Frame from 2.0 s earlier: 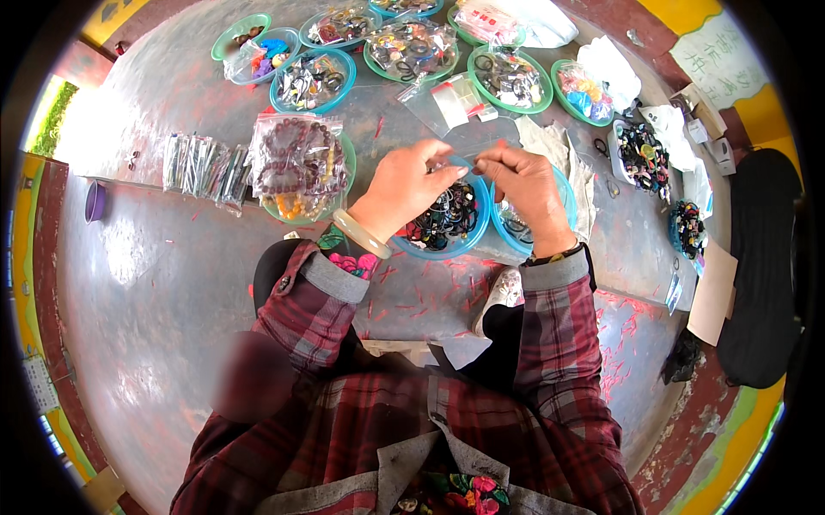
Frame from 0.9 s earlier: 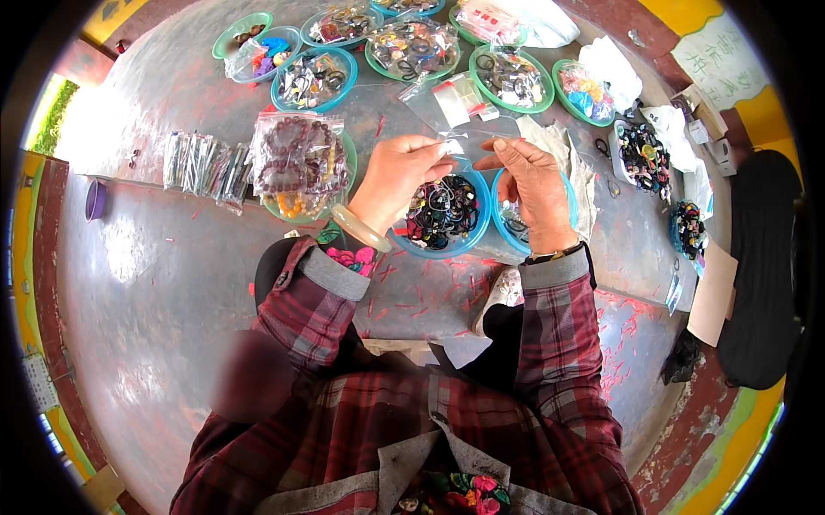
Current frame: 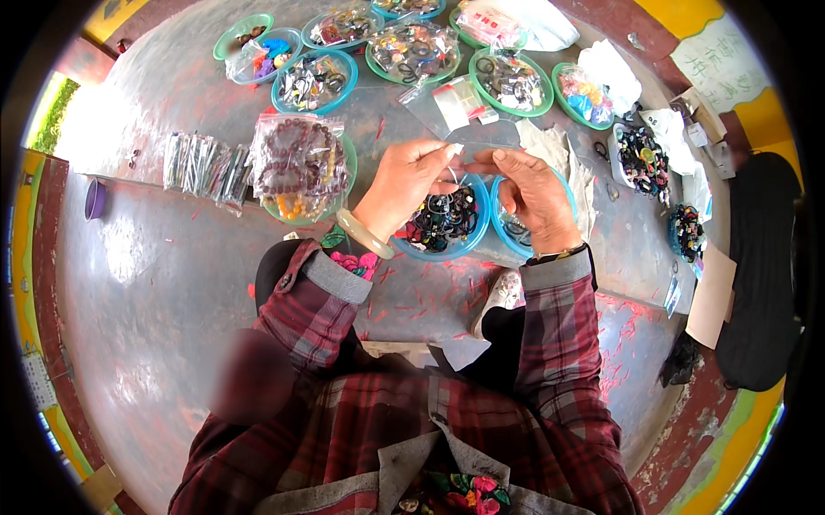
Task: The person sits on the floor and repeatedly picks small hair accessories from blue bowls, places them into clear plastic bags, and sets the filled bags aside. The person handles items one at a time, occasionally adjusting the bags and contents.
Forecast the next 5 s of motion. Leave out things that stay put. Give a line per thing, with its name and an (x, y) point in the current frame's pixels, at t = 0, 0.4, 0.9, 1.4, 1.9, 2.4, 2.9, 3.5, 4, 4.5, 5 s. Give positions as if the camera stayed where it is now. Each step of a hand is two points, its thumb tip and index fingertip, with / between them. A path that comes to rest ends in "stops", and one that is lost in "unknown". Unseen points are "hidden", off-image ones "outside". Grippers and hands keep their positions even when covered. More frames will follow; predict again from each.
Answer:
small clear plastic bag with red strip: (464, 166) (465, 170) (460, 162) (459, 157) (444, 133) (414, 113) (415, 113) (428, 116) (423, 182) (444, 192) (445, 204)
white paper display card: hidden hidden hidden hidden hidden hidden hidden (477, 143) (478, 124) (464, 141) (464, 155)
gray hair tie with gold bead: hidden hidden hidden hidden hidden hidden hidden (487, 169) (488, 147) (493, 153) (484, 165)
left hand: (451, 149)/(459, 152) (448, 148)/(460, 155) (440, 144)/(443, 143) (449, 156)/(450, 150) (429, 136)/(428, 133) (394, 106)/(400, 108) (398, 111)/(403, 112) (409, 116)/(417, 117) (412, 112)/(437, 164) (435, 129)/(455, 154) (452, 164)/(455, 169)
right hand: (499, 155)/(481, 157) (494, 159)/(478, 164) (494, 160)/(491, 156) (462, 178)/(464, 174) (470, 165)/(462, 152) (462, 227)/(460, 226) (467, 222)/(468, 221) (504, 167)/(495, 165) (514, 147)/(510, 140) (500, 164)/(502, 148) (470, 179)/(478, 137)

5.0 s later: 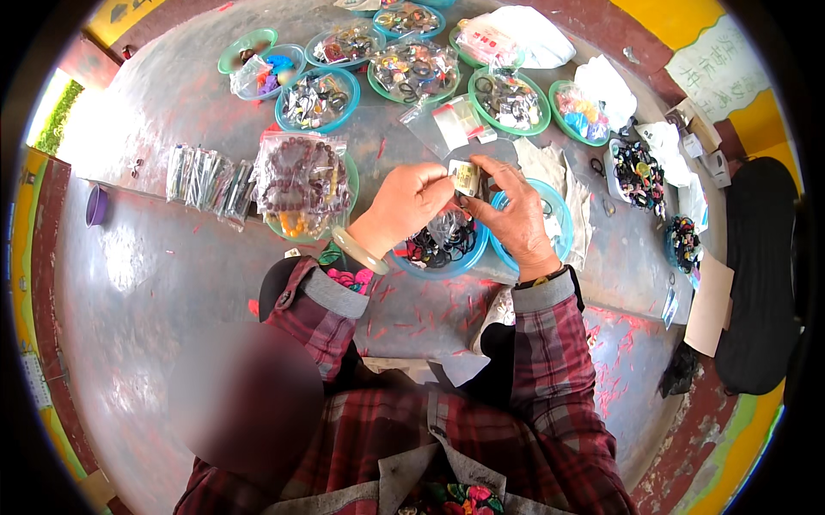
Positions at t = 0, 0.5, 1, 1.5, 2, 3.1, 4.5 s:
gray hair tie with gold bead: (483, 185) (486, 186) (482, 187) hidden hidden hidden (470, 206)
left hand: (452, 185)/(455, 190) (456, 190)/(458, 184) (452, 192)/(449, 189) (452, 193)/(455, 166) (448, 189)/(458, 163) (469, 191)/(458, 186) (464, 181)/(467, 182)
right hand: (469, 200)/(477, 159) (471, 200)/(477, 161) (469, 204)/(476, 164) (463, 205)/(465, 179) (465, 204)/(464, 173) (472, 204)/(466, 172) (478, 196)/(476, 169)

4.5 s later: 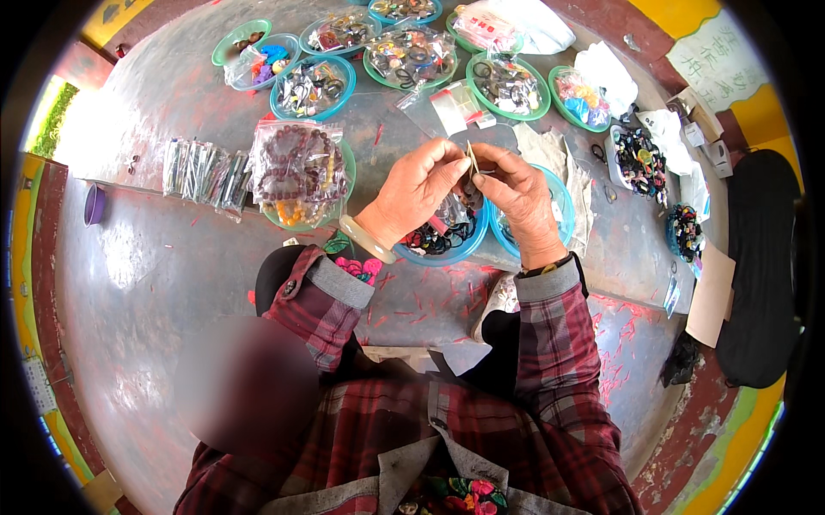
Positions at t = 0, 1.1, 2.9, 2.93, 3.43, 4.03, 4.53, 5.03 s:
small clear plastic bag with red strip: (446, 214) (445, 222) (449, 227) (450, 227) (441, 236) (448, 236) (453, 237) (434, 225)
white paper display card: (472, 160) (467, 165) (477, 167) (478, 167) (471, 172) (468, 170) (483, 181) (461, 166)
gray hair tie with gold bead: (469, 191) (479, 172) (462, 155) (462, 155) (460, 157) (462, 154) (470, 169) (469, 180)
left hand: (462, 165)/(466, 166) (459, 174)/(457, 176) (470, 182)/(473, 186) (471, 182)/(474, 186) (469, 189)/(471, 188) (459, 187)/(460, 188) (464, 176)/(474, 187) (447, 166)/(456, 176)
right hand: (477, 180)/(474, 152) (477, 186)/(475, 151) (486, 159)/(483, 172) (488, 158)/(483, 172) (478, 165)/(480, 181) (480, 172)/(486, 184) (497, 162)/(490, 185) (462, 188)/(469, 166)

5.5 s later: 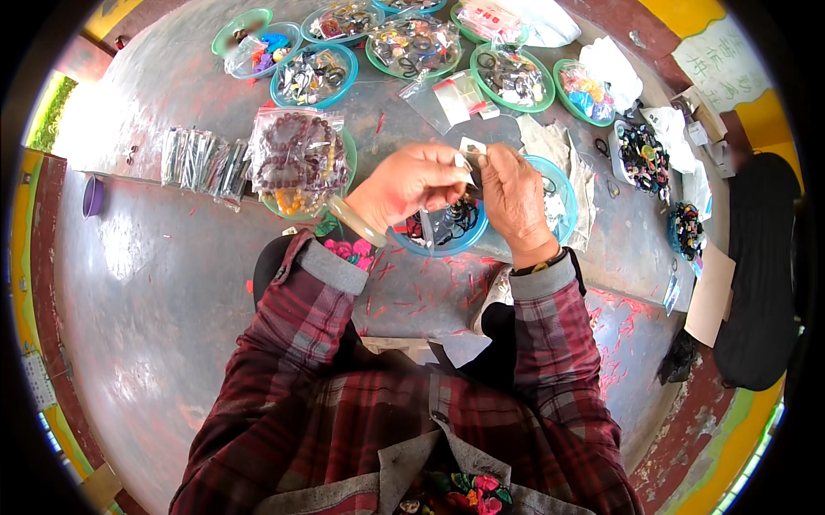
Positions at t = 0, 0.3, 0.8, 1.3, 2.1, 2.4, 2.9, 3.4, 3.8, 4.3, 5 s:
small clear plastic bag with red strip: (433, 221) (446, 215) (443, 204) (440, 207) (434, 214) (433, 216) (433, 216) (430, 210) (436, 212) (436, 208) (429, 222)
white paper display card: (469, 152) (486, 137) (505, 131) (509, 129) (478, 153) (488, 144) (513, 150) (492, 150) (488, 153) (487, 151) (513, 150)
gray hair tie with gold bead: (473, 180) (473, 162) (490, 143) (487, 142) (490, 154) (499, 150) (507, 155) (493, 163) (492, 172) (490, 172) (507, 154)
gray hair tie with gold bead: hidden hidden (464, 142) (466, 143) (468, 157) (461, 175) (454, 202) stops
gray hair tie with gold bead: hidden hidden hidden hidden (485, 148) (495, 149) (502, 155) (488, 161) (485, 168) (483, 168) (458, 181)
left hand: (460, 165)/(465, 178) (462, 156)/(470, 170) (456, 148)/(463, 161) (458, 151)/(466, 160) (468, 168)/(459, 145) (458, 163)/(450, 153) (455, 160)/(460, 143) (470, 162)/(474, 146) (471, 173)/(469, 157) (472, 166)/(463, 156) (454, 179)/(455, 165)
right hand: (481, 157)/(491, 166) (495, 148)/(489, 158) (524, 143)/(515, 143) (526, 138)/(514, 139) (509, 144)/(501, 149) (520, 148)/(510, 150) (528, 139)/(516, 134) (514, 140)/(504, 145) (507, 140)/(499, 149) (508, 141)/(504, 154) (529, 139)/(521, 140)

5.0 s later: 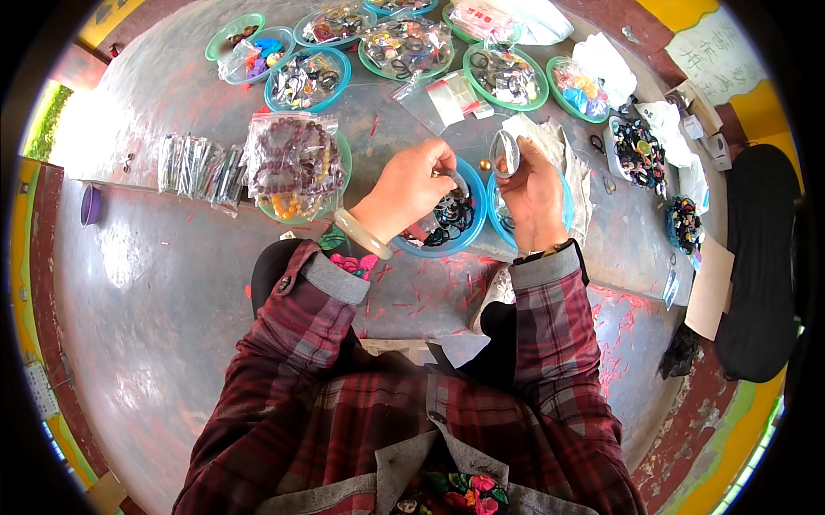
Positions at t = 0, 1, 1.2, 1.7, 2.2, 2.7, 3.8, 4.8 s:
small clear plastic bag with red strip: (425, 223) (431, 218) (431, 211) (431, 227) (432, 221) (431, 218) (461, 145) (439, 132)
white paper display card: (508, 149) (486, 150) (488, 148) (504, 143) hidden hidden hidden hidden
gray hair tie with gold bead: (501, 153) (480, 170) (479, 169) (476, 177) (460, 185) (467, 189) (535, 156) (488, 194)
gray hair tie with gold bead: (454, 182) (456, 226) stops
left hand: (449, 180)/(450, 165) (464, 169)/(461, 161) (464, 164)/(458, 157) (466, 177)/(463, 165) (459, 179)/(455, 169) (464, 175)/(460, 169) (444, 151)/(453, 150) (424, 137)/(431, 137)
right hand: (524, 138)/(516, 139) (494, 149)/(491, 149) (501, 146)/(501, 152) (518, 143)/(519, 155) (614, 186)/(614, 188) (603, 191)/(597, 179) (546, 159)/(542, 144) (473, 150)/(468, 156)

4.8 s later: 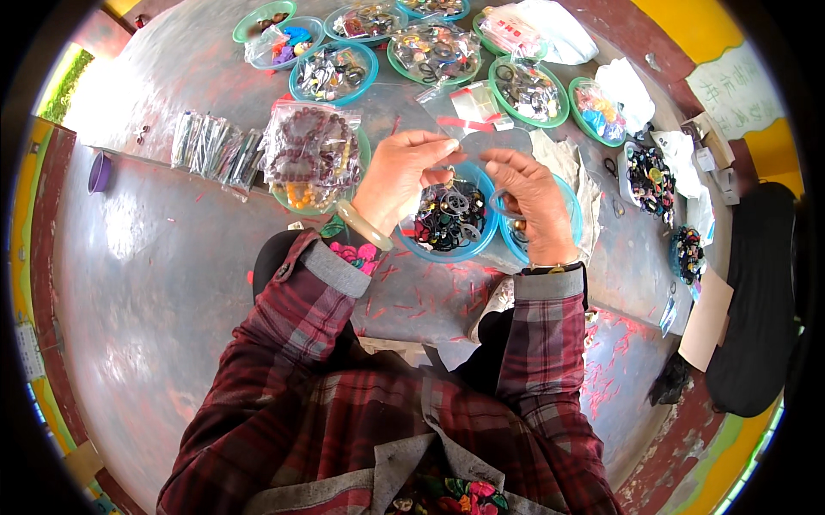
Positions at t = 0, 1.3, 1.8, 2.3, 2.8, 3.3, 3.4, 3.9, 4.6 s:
small clear plastic bag with red strip: (464, 139) (490, 146) (493, 144) (479, 137) (479, 145) (487, 171) (487, 172) (490, 174) (495, 172)
gray hair tie with gold bead: (505, 205) (504, 212) (500, 212) (505, 213) (531, 182) (525, 169) (524, 167) (507, 170) (500, 170)
left hand: (449, 142)/(455, 143) (467, 161)/(467, 163) (469, 161)/(465, 158) (460, 155)/(464, 152) (461, 164)/(461, 160) (471, 190)/(466, 188) (472, 190)/(467, 189) (472, 191)/(467, 187) (482, 180)/(486, 178)
right hand: (495, 161)/(489, 166) (489, 177)/(490, 179) (485, 182)/(486, 187) (495, 172)/(493, 178) (536, 174)/(532, 160) (542, 166)/(542, 149) (539, 164)/(540, 148) (519, 171)/(521, 153) (513, 174)/(515, 158)

